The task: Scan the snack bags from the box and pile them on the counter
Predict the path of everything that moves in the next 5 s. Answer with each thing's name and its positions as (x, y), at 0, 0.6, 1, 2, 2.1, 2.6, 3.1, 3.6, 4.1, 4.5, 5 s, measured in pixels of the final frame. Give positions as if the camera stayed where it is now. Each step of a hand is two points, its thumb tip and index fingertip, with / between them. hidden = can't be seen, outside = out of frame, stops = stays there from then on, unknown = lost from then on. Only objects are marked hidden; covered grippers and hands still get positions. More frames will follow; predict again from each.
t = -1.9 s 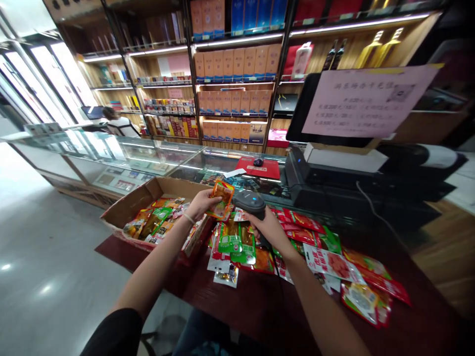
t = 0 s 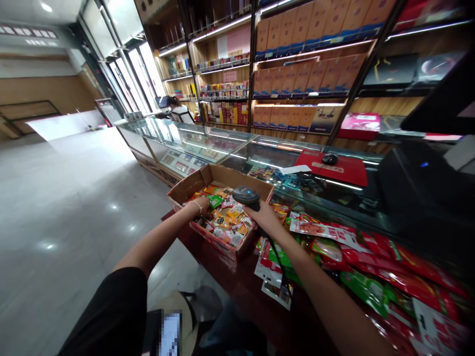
black handheld barcode scanner: (249, 200) (273, 202) (301, 216) (392, 260) (395, 263) (366, 242) (266, 191) (254, 185) (257, 184) (267, 187) (292, 220)
green snack bag: (215, 202) (219, 185) (238, 181) (287, 210) (292, 219) (300, 220) stops
small yellow and white snack packet: hidden hidden hidden hidden hidden hidden hidden hidden (233, 196) (236, 185) (250, 190)
left hand: (211, 219)/(211, 207) (222, 184)/(221, 178) (236, 181)/(233, 177) (293, 214)/(293, 208) (300, 221)/(298, 213) (280, 200)/(281, 197) (217, 186)/(218, 183) (228, 196)/(225, 192) (233, 196)/(229, 196) (234, 182)/(234, 185) (248, 190)/(241, 191)
right hand: (242, 208)/(246, 209) (262, 209)/(268, 213) (291, 225)/(300, 217) (378, 269)/(380, 269) (380, 271)/(382, 272) (354, 255)/(350, 255) (260, 201)/(265, 201) (249, 192)/(253, 192) (252, 193)/(256, 193) (260, 195)/(263, 196) (284, 229)/(288, 233)

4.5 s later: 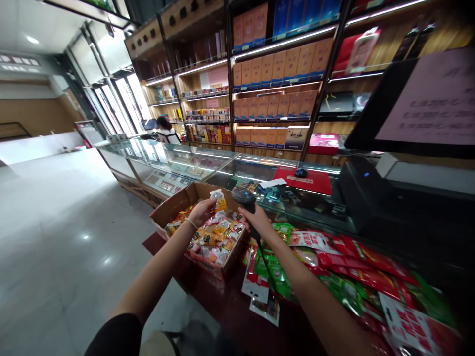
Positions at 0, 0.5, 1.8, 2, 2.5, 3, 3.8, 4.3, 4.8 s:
black handheld barcode scanner: (246, 201) (268, 230) (304, 247) (284, 239) (242, 215) (225, 209) (231, 208) (260, 216) (288, 229)
small yellow and white snack packet: (219, 201) (232, 205) (272, 243) stops
red-edged orange snack bag: hidden (178, 226) (178, 226) (178, 226) (178, 226) (178, 226) (200, 208) (210, 218) (238, 222)
left hand: (217, 199)/(218, 201) (229, 205)/(224, 207) (248, 215)/(249, 212) (228, 215)/(227, 212) (191, 212)/(193, 209) (183, 228)/(193, 213) (193, 201)/(194, 203) (209, 205)/(208, 205) (233, 206)/(243, 206)
right hand: (239, 209)/(243, 210) (262, 239)/(267, 243) (297, 257)/(305, 265) (277, 248)/(286, 257) (237, 223)/(241, 227) (223, 218)/(228, 217) (226, 216)/(232, 218) (253, 227)/(256, 231) (280, 241)/(284, 248)

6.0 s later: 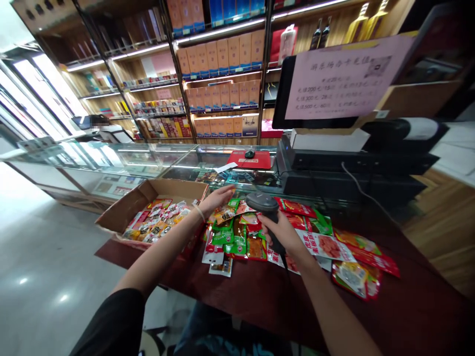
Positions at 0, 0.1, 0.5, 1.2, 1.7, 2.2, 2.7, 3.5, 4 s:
black handheld barcode scanner: (263, 206) (263, 206) (231, 200) (178, 194) (181, 194) (181, 191) (194, 197) (209, 199) hidden
small yellow and white snack packet: hidden hidden hidden hidden hidden (156, 203) (171, 193) (184, 199) (244, 212)
left hand: (234, 194)/(236, 191) (236, 196)/(238, 191) (187, 190)/(190, 188) (155, 219)/(157, 216) (158, 227)/(161, 223) (150, 205)/(150, 205) (168, 202)/(169, 198) (177, 206)/(179, 195) (229, 212)/(235, 203)
right hand: (259, 215)/(264, 217) (258, 214)/(263, 217) (224, 209)/(233, 215) (176, 204)/(181, 203) (178, 202)/(183, 203) (177, 198)/(184, 200) (189, 205)/(195, 205) (206, 209)/(211, 209) unknown

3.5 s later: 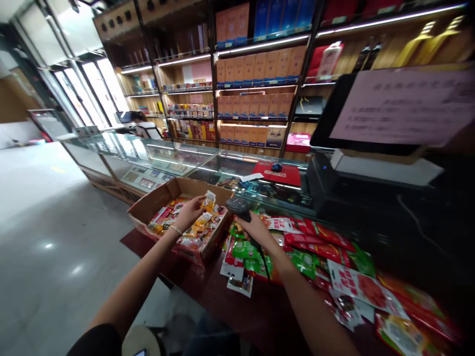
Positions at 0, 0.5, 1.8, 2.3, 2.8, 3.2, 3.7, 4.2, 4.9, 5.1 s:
black handheld barcode scanner: (240, 209) hidden (202, 194) (201, 194) (201, 194) (194, 200) (208, 195) (287, 211) (243, 198) (220, 194)
small yellow and white snack packet: (210, 203) (269, 227) (259, 222) stops
small pink and white snack packet: hidden hidden (182, 209) (182, 200) (180, 200) (172, 197) (185, 202) (265, 227) (258, 252) hidden
left hand: (205, 209)/(207, 198) (256, 225)/(263, 217) (180, 215)/(180, 208) (177, 198)/(177, 200) (177, 197)/(175, 200) (165, 196)/(164, 198) (181, 197)/(179, 199) (261, 215)/(262, 215) (213, 196)/(215, 195) (191, 197)/(193, 195)

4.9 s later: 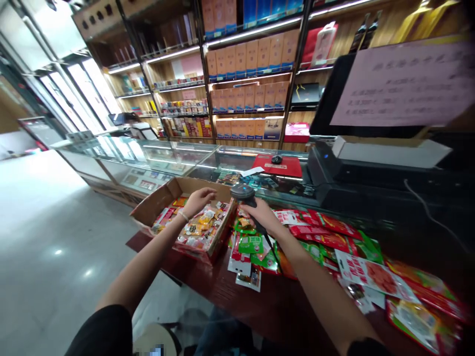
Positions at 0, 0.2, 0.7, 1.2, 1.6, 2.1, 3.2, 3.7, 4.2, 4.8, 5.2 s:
black handheld barcode scanner: (245, 195) (221, 192) (199, 196) (199, 195) (203, 193) (219, 202) (366, 246) (346, 238) (254, 200) (224, 197) (231, 196)
small yellow and white snack packet: hidden hidden (195, 221) (195, 221) (200, 218) (193, 200) (301, 261) (300, 274) stops
left hand: (215, 195)/(217, 194) (192, 196)/(194, 195) (181, 210)/(182, 208) (188, 237)/(193, 227) (192, 223)/(193, 224) (191, 200)/(191, 202) (305, 256)/(303, 255) (294, 235)/(294, 232) (211, 204)/(211, 203) (202, 215)/(207, 208) (205, 215)/(210, 208)
right hand: (241, 206)/(243, 206) (217, 203)/(221, 203) (198, 206)/(202, 207) (198, 206)/(204, 207) (200, 203)/(205, 203) (216, 212)/(221, 207) (357, 257)/(364, 261) (337, 249)/(343, 254) (249, 214)/(255, 216) (221, 205)/(225, 206) (228, 204)/(232, 206)

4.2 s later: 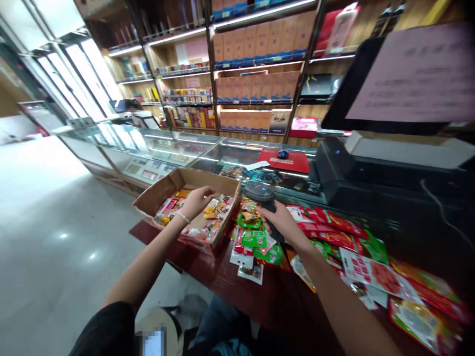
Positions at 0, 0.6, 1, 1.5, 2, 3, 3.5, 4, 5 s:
black handheld barcode scanner: (261, 195) (230, 190) (237, 189) (245, 199) (269, 221) (391, 298) (339, 245) (253, 203) (243, 191)
small yellow and white snack packet: (212, 208) (212, 208) (212, 206) (206, 189) (234, 194) (317, 278) (317, 278) hidden hidden
left hand: (215, 196)/(215, 195) (205, 207)/(210, 201) (208, 208)/(213, 201) (205, 187)/(200, 187) (231, 194)/(227, 193) (320, 273)/(317, 265) (282, 228)/(284, 224) (209, 202)/(210, 201) (220, 206)/(217, 207)
right hand: (257, 208)/(262, 211) (226, 198)/(230, 200) (233, 197)/(237, 200) (241, 210)/(245, 206) (263, 235)/(268, 232) (382, 310)/(383, 309) (329, 256)/(336, 259) (247, 213)/(255, 218) (238, 200)/(243, 203)

